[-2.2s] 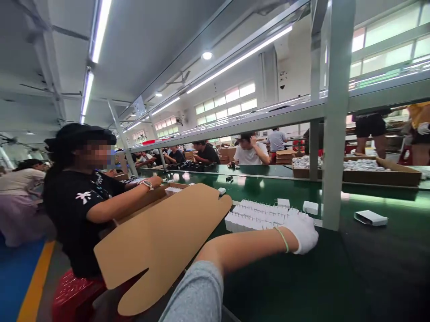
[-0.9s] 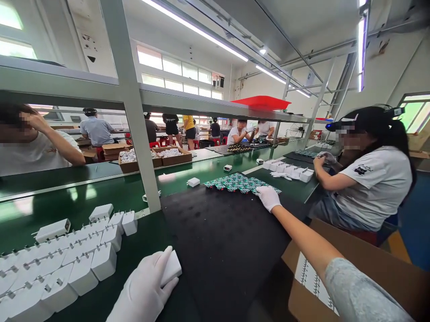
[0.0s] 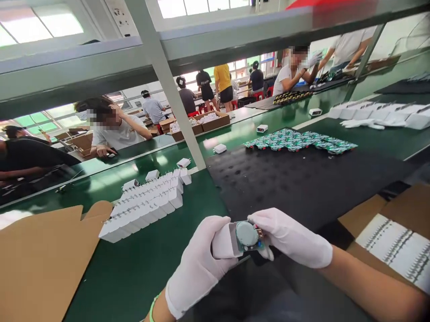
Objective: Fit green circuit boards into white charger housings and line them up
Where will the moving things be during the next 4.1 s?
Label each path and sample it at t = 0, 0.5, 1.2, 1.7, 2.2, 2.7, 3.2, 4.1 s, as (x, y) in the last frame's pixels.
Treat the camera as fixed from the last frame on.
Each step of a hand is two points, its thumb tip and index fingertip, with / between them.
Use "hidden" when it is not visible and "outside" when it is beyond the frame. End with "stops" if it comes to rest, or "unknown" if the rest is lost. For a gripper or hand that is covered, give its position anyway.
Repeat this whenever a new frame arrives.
white charger housing: (226, 241) (222, 261) (221, 278) (221, 293) (238, 274) (224, 288) (217, 297) (235, 313)
green circuit board: (248, 235) (239, 251) (236, 273) (231, 291) (252, 263) (258, 287) (251, 294) (251, 312)
left hand: (230, 247)/(228, 222) (221, 259)/(223, 239) (231, 276)/(221, 254) (239, 296)/(220, 261) (243, 281)/(243, 253) (246, 320)/(226, 259) outside/(219, 265) (252, 312)/(237, 265)
right hand: (246, 215)/(258, 240) (238, 233)/(255, 252) (232, 245)/(230, 253) (238, 298)/(220, 252) (257, 258)/(232, 237) outside/(244, 252) outside/(235, 258) (252, 309)/(216, 286)

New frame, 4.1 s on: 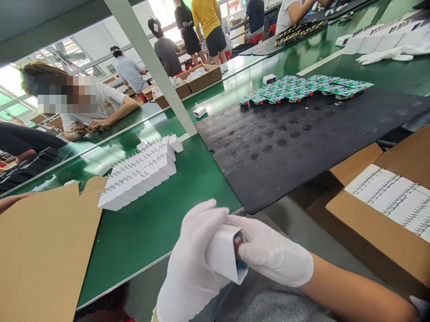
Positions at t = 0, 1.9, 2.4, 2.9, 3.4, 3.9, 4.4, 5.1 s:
white charger housing: (226, 253) hidden (131, 134) stops
white charger housing: (176, 144) (179, 137) (194, 156) (208, 174) (212, 174) (219, 198) (214, 217) (210, 239)
green circuit board: hidden hidden (344, 89) (349, 83) (298, 148) (290, 153) (248, 207) (227, 231)
left hand: (243, 251)/(227, 216) (185, 141)/(182, 142) unknown
right hand: (237, 251)/(206, 235) (251, 168)/(247, 156) (338, 93)/(348, 87) (338, 87)/(343, 84) (301, 129)/(289, 131) (297, 160)/(283, 146) (263, 207)/(234, 186) (229, 278)/(210, 187)

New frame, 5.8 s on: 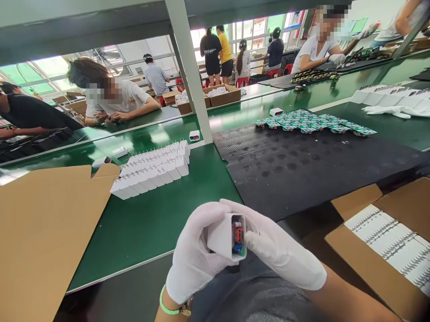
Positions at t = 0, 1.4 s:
left hand: (242, 251)/(225, 214) (252, 258)/(235, 216)

